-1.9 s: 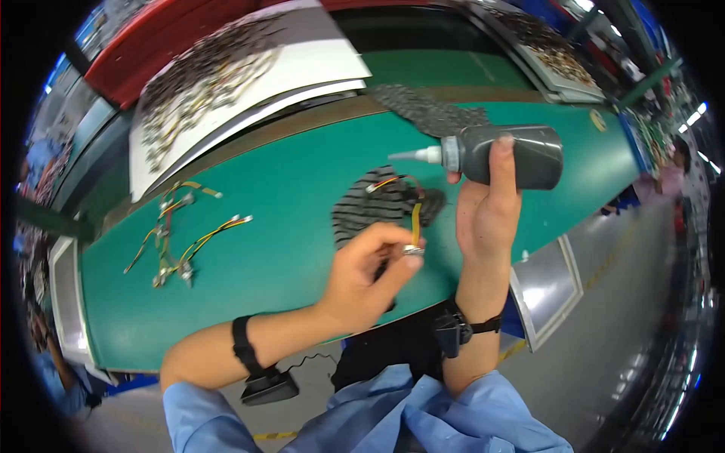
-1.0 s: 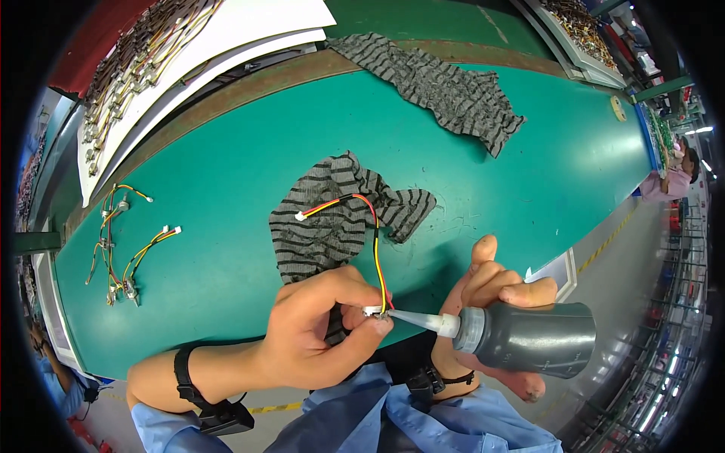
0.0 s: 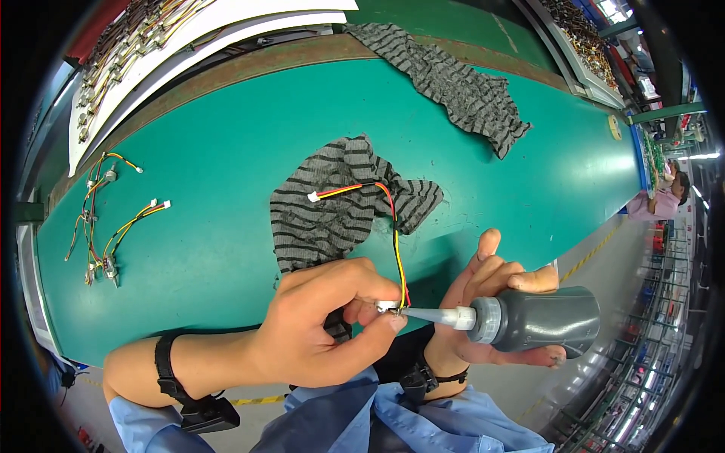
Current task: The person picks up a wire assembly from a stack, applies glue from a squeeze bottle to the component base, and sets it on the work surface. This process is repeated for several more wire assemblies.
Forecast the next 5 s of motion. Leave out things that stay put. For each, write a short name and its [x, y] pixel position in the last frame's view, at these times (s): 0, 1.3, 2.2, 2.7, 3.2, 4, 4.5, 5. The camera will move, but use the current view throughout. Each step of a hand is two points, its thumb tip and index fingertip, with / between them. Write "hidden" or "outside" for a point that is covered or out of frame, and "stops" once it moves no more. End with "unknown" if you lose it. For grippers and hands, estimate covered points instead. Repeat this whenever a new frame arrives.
left hand: [386, 318]/[392, 299] [384, 321]/[390, 300] [382, 321]/[386, 299] [376, 320]/[383, 301] [371, 322]/[377, 299] [366, 322]/[372, 298] [372, 322]/[378, 298] [367, 320]/[371, 275]
right hand: [563, 368]/[516, 281] [566, 364]/[516, 283] [559, 370]/[512, 287] [558, 370]/[510, 289] [558, 364]/[503, 287] [563, 345]/[504, 286] [554, 354]/[500, 283] [566, 354]/[508, 278]

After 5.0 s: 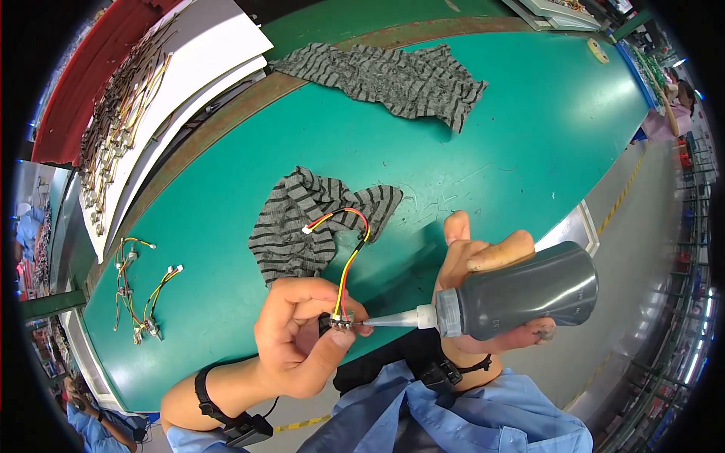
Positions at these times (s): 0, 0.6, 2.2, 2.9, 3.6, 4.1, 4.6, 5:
dark glue squeeze bottle: [510, 298] [510, 302] [509, 305] [508, 311] [514, 309] [504, 317] [468, 337] [476, 333]
right hand: [562, 341]/[479, 264] [551, 368]/[483, 274] [554, 359]/[482, 275] [545, 370]/[483, 279] [549, 377]/[490, 271] [523, 399]/[503, 252] [457, 430]/[465, 279] [480, 425]/[482, 276]

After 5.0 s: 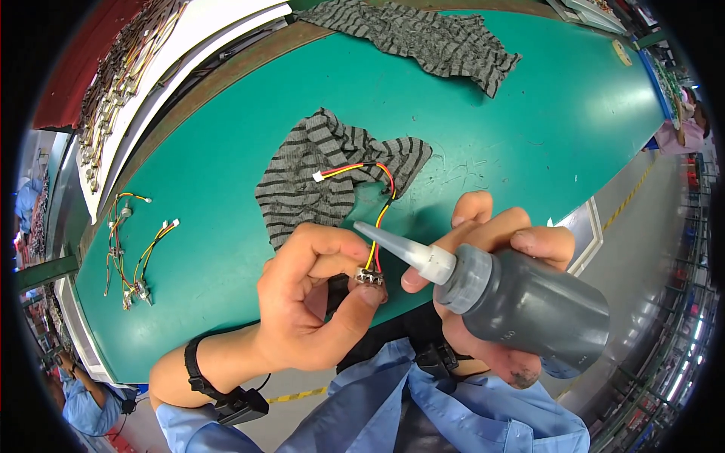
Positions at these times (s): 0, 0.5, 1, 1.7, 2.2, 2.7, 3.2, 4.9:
dark glue squeeze bottle: [521, 300] [519, 296] [523, 292] [548, 280] [486, 185] [486, 206] [556, 216] [558, 210]
wire assembly with metal base: [391, 199] [393, 198] [392, 198] [397, 197] [259, 101] [281, 99] [284, 72] [143, 20]
left hand: [366, 289]/[358, 255] [367, 286]/[357, 248] [363, 289]/[359, 252] [366, 293]/[362, 255] [259, 158]/[257, 138] [282, 168]/[274, 150] [254, 166]/[252, 139] [119, 46]/[123, 35]
right hand: [513, 407]/[532, 235] [506, 401]/[520, 231] [518, 395]/[517, 222] [559, 366]/[561, 215] [422, 196]/[466, 113] [437, 209]/[478, 143] [506, 222]/[551, 171] [523, 212]/[555, 167]

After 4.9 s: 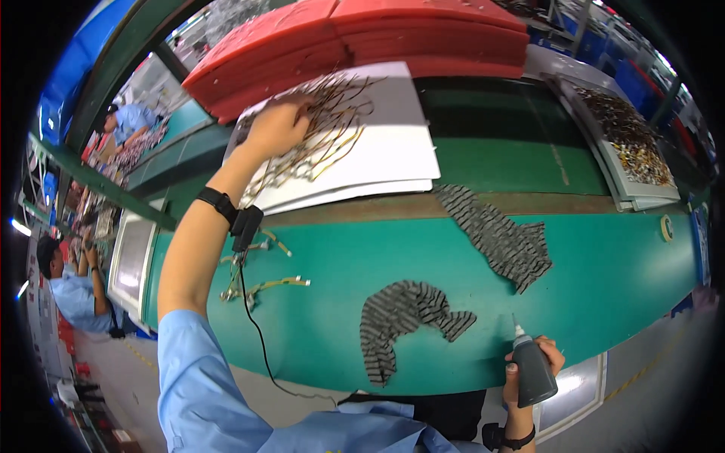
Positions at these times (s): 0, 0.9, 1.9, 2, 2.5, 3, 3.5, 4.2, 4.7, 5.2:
dark glue squeeze bottle: [531, 368] [527, 408] [463, 429] [469, 433] [468, 447] outside outside outside outside outside
wire assembly with metal base: hidden [288, 288] [250, 323] [300, 371] outside outside outside outside stops
left hand: [307, 118]/[311, 108] [259, 306]/[253, 297] [248, 335]/[252, 333] [288, 362]/[293, 360] outside outside outside outside outside outside
right hand: [509, 363]/[542, 343] [537, 414]/[536, 376] [498, 430]/[459, 411] [502, 434]/[464, 414] outside/[467, 419] outside/[469, 450] outside outside outside outside

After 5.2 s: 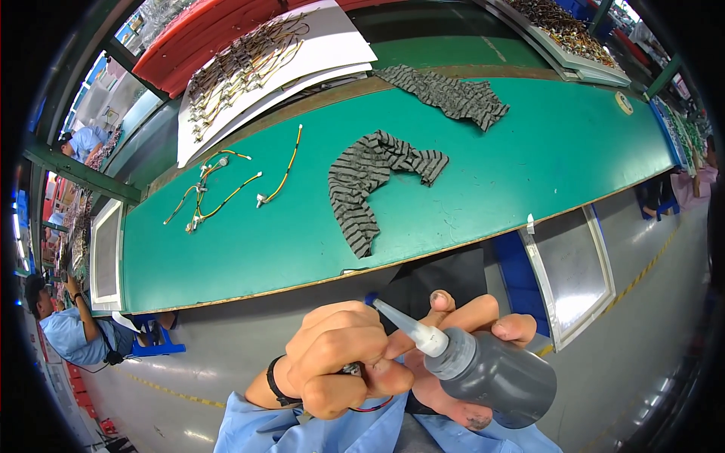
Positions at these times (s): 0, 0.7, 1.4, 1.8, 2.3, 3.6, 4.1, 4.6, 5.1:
dark glue squeeze bottle: [491, 371] [500, 346] [483, 371] [489, 360] [492, 362] [500, 297] [485, 334] [493, 326] [513, 260]
wire assembly with metal base: [362, 409] [352, 395] [359, 397] [349, 400] [356, 389] [365, 384] [365, 383] [364, 382] [348, 278]
left hand: [395, 341]/[354, 370] [395, 328]/[348, 358] [403, 328]/[360, 358] [390, 335]/[340, 363] [398, 328]/[358, 354] [400, 319]/[368, 350] [387, 302]/[369, 332] [377, 323]/[358, 347] [328, 274]/[335, 249]
right hand: [475, 439]/[511, 313] [494, 401]/[506, 285] [432, 426]/[504, 319] [471, 412]/[508, 298] [468, 413]/[515, 306] [543, 325]/[488, 246] [462, 385]/[491, 270] [486, 375]/[488, 267] [551, 262]/[496, 218]

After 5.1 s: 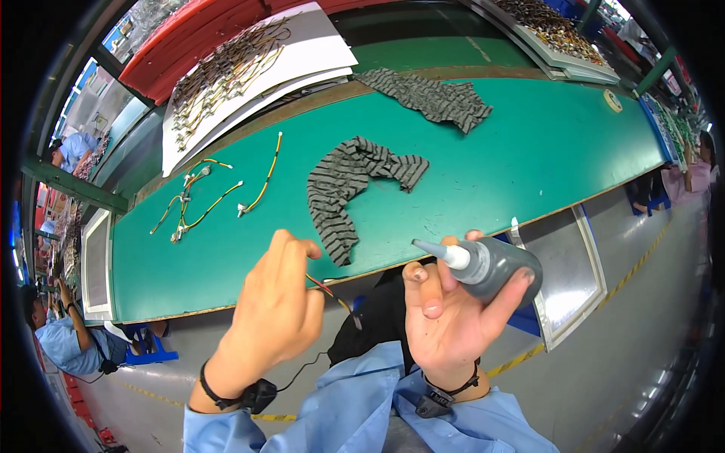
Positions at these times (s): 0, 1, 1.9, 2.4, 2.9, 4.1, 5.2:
dark glue squeeze bottle: [493, 268] [504, 218] [478, 213] [502, 218] [455, 237] [439, 278] [453, 286]
wire assembly with metal base: [325, 289] [407, 166] [403, 189] [411, 163] [423, 196] [400, 238] [376, 251]
left hand: [305, 285]/[311, 261] [398, 225]/[413, 211] [405, 244]/[413, 221] [384, 226]/[393, 211] [378, 268]/[371, 266] [375, 308]/[363, 309] [379, 320]/[370, 315]
right hand: [535, 270]/[475, 226] [538, 220]/[492, 192] [508, 212]/[461, 194] [535, 221]/[485, 192] [474, 270]/[453, 191] [419, 342]/[457, 231] [441, 338]/[475, 238]

